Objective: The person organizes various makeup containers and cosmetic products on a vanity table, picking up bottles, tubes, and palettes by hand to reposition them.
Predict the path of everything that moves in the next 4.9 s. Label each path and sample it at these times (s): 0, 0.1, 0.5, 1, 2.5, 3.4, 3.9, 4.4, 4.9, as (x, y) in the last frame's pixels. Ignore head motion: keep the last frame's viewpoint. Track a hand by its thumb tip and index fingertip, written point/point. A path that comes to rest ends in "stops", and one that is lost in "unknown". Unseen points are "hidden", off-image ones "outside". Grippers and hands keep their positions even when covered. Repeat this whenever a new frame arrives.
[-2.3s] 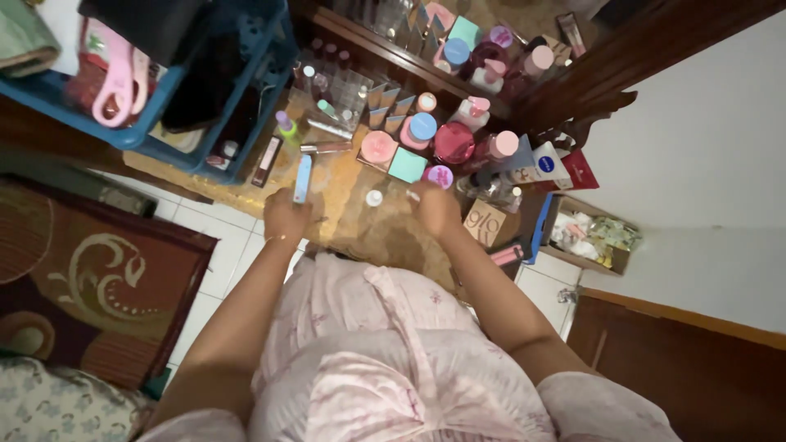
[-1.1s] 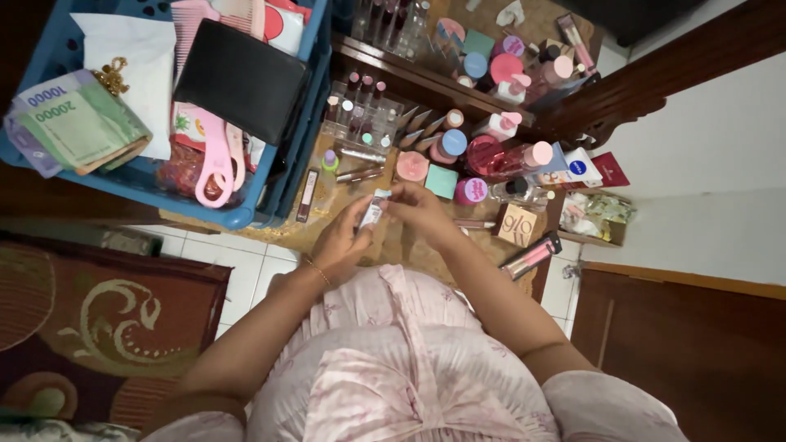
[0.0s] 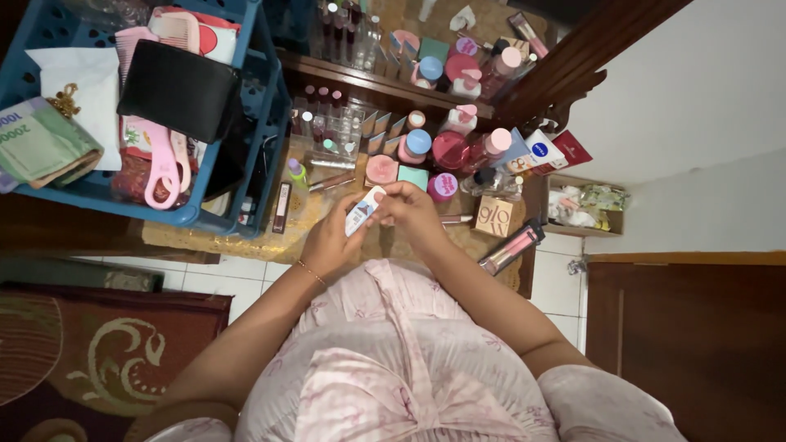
light blue cosmetic box: (364, 211) (365, 212) (367, 226) (366, 219) (369, 208) (317, 182) (313, 205) (383, 189) (542, 232)
lavender lip product tube: hidden hidden hidden hidden hidden (365, 188) (359, 199) (347, 205) (335, 211)
left hand: (368, 225)/(359, 195) (370, 227)/(360, 198) (355, 201)/(382, 228) (360, 196)/(374, 220) (363, 226)/(358, 211) (322, 200)/(309, 179) (309, 209)/(321, 195) (385, 202)/(381, 184) (481, 232)/(476, 223)
right hand: (380, 197)/(381, 195) (385, 194)/(385, 194) (387, 192)/(383, 186) (401, 193)/(395, 190) (387, 207)/(382, 201) (378, 183)/(376, 175) (365, 196)/(358, 185) (407, 216)/(401, 204) (553, 241)/(545, 243)

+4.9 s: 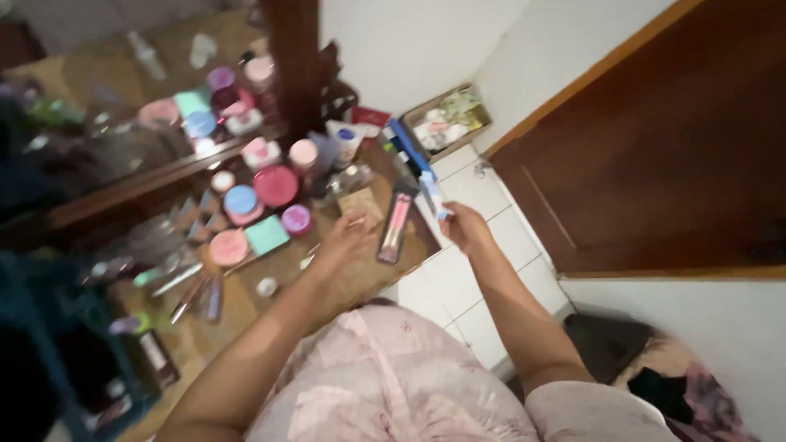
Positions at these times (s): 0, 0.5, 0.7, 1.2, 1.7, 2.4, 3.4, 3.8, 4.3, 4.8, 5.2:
small white spray bottle: (267, 287) (267, 287) (267, 287) (267, 287) (258, 267) (209, 230) (233, 226) (215, 165) (211, 95) (233, 107) (232, 110)
crumpled white tissue: (337, 251) (337, 251) (337, 251) (317, 254) (285, 256) hidden (279, 193) (264, 138) hidden hidden hidden
left hand: (364, 227)/(363, 216) (344, 222)/(348, 216) (291, 230)/(295, 225) (209, 298)/(213, 293) (231, 289)/(229, 279) (221, 239)/(231, 232) (223, 231)/(221, 225) (204, 204)/(188, 189) (201, 204)/(200, 195) (196, 204)/(196, 198) (196, 208)/(197, 201)
right hand: (446, 201)/(441, 205) (457, 209)/(455, 206) (403, 227)/(404, 222) (327, 273)/(321, 258) (272, 275)/(269, 253) (238, 247)/(230, 225) (241, 205)/(250, 197) (245, 145)/(243, 135) (232, 94)/(222, 85) (246, 103)/(230, 95) (242, 105)/(231, 94)

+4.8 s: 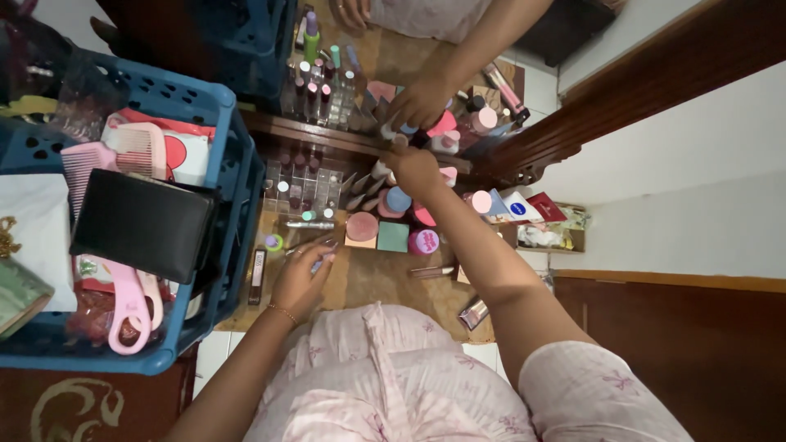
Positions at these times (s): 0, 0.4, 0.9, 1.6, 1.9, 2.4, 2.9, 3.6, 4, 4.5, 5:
small white spray bottle: (381, 169) (376, 170) (377, 173) (393, 181) stops
slim rose-gold lip gloss: (432, 271) (432, 271) (432, 271) (432, 271) (432, 271) (432, 271) (450, 286) (435, 288) stops
left hand: (332, 260)/(329, 250) (330, 263)/(328, 253) (329, 271)/(326, 263) (329, 278)/(326, 269) (334, 283)/(330, 273) (342, 302)/(338, 291) (349, 321)/(348, 311) (266, 321)/(264, 315) stops
right hand: (393, 169)/(382, 158) (386, 168)/(381, 156) (395, 179)/(391, 158) (406, 177)/(400, 171) (408, 181)/(408, 175) (436, 214)/(437, 205) (424, 313)/(428, 306) (325, 215)/(327, 217) (326, 208)/(332, 221) (330, 209)/(335, 218) (329, 214)/(336, 215)

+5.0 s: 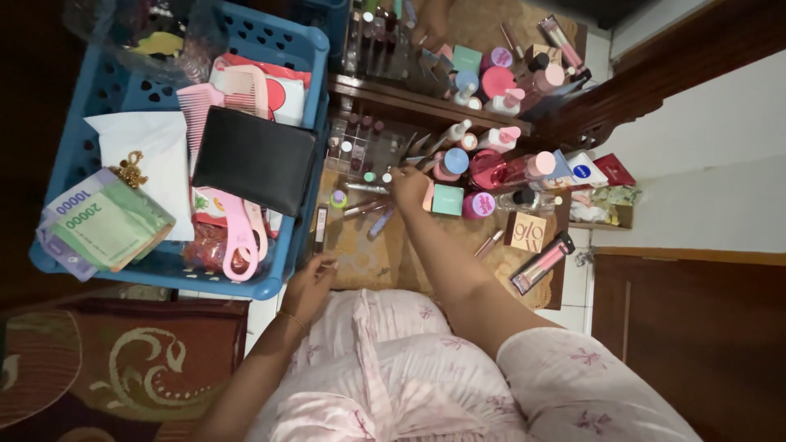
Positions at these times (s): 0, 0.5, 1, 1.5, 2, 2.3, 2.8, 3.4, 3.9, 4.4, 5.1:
clear acrylic lipstick organizer: (364, 151) (371, 147) (407, 246) (434, 269) (433, 262) stops
beige foundation tube with blue end: (410, 170) (410, 170) (410, 170) (410, 170) (392, 158) (380, 155) (380, 155) (396, 145) stops
beige foundation tube with blue end: (403, 150) (403, 150) (403, 150) (403, 150) (401, 146) (407, 131) (407, 131) (407, 131) (407, 131) (402, 138) (417, 147)
left hand: (335, 268)/(333, 259) (342, 268)/(341, 263) (362, 266)/(361, 251) (398, 281)/(393, 268) (413, 177)/(383, 149) (393, 156)/(375, 144) (395, 164)/(358, 141) (432, 149)/(429, 144) (431, 158)/(426, 143) (408, 136)/(391, 127) (414, 149)/(413, 141)
right hand: (392, 169)/(398, 171) (401, 171)/(399, 177) (443, 252)/(445, 257) (468, 273)/(473, 275) (473, 268)/(475, 263) (481, 257)/(481, 249) (486, 251)/(486, 244) (497, 251)/(499, 239) (499, 252)/(500, 242) (487, 215)/(488, 207) (487, 217)/(485, 210)

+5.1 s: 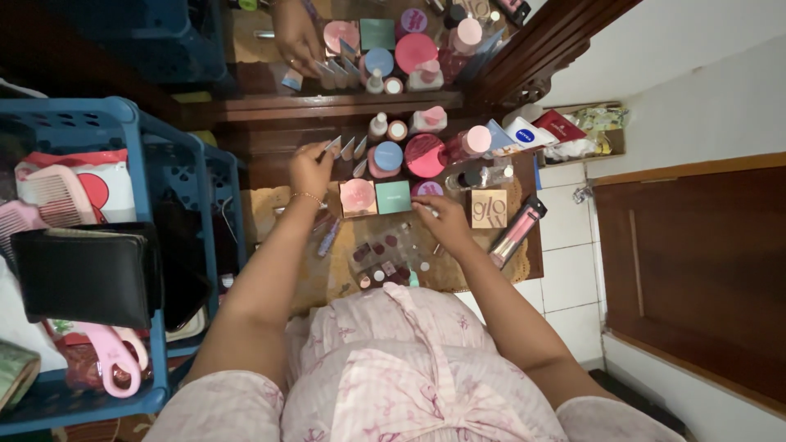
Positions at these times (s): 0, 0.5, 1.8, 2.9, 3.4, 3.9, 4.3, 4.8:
beige foundation tube with blue end: (299, 161) (299, 161) (320, 176) (339, 168) (343, 169) (339, 176) stops
left hand: (331, 151)/(329, 142) (333, 159)/(328, 150) (322, 176)/(314, 167) (335, 171)/(335, 163) (336, 172)/(335, 165) (331, 224)/(330, 215) (353, 291)/(345, 275) (360, 287)/(355, 275)
right hand: (416, 207)/(414, 199) (416, 209)/(416, 200) (429, 213)/(427, 205) (365, 173)/(359, 168) (365, 170)/(356, 162) (408, 207)/(405, 200) (435, 290)/(424, 277) (440, 280)/(427, 269)

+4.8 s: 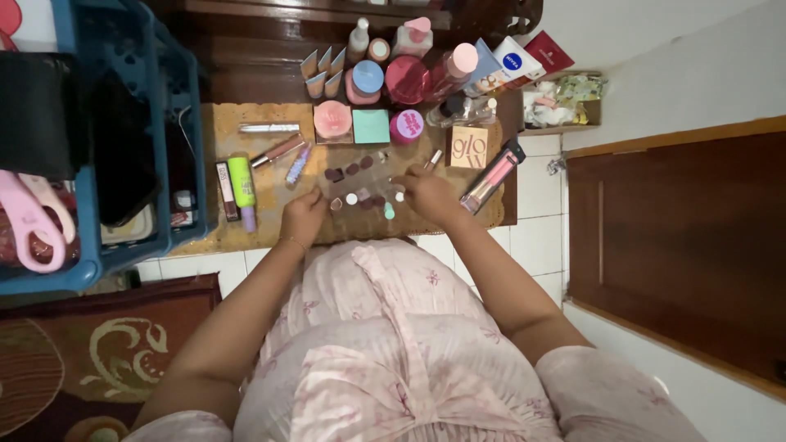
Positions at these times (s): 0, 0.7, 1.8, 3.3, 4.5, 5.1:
clear acrylic lipstick organizer: (362, 188) (362, 175) (346, 188) stops
dark red lip tint tube: (332, 176) (332, 176) (303, 131) (259, 166) (296, 181) (330, 197)
dark red lip tint tube: (366, 162) (366, 162) (375, 132) (368, 135) hidden hidden
left hand: (325, 200)/(321, 189) (324, 170)/(321, 164) (290, 119)/(287, 102) (279, 164)/(278, 167) (332, 191)/(333, 187) (354, 191)/(349, 176)
right hand: (408, 194)/(395, 182) (410, 190)/(391, 182) (375, 136)/(379, 122) (366, 136)/(376, 118) (324, 174)/(319, 157) (346, 170)/(344, 158)

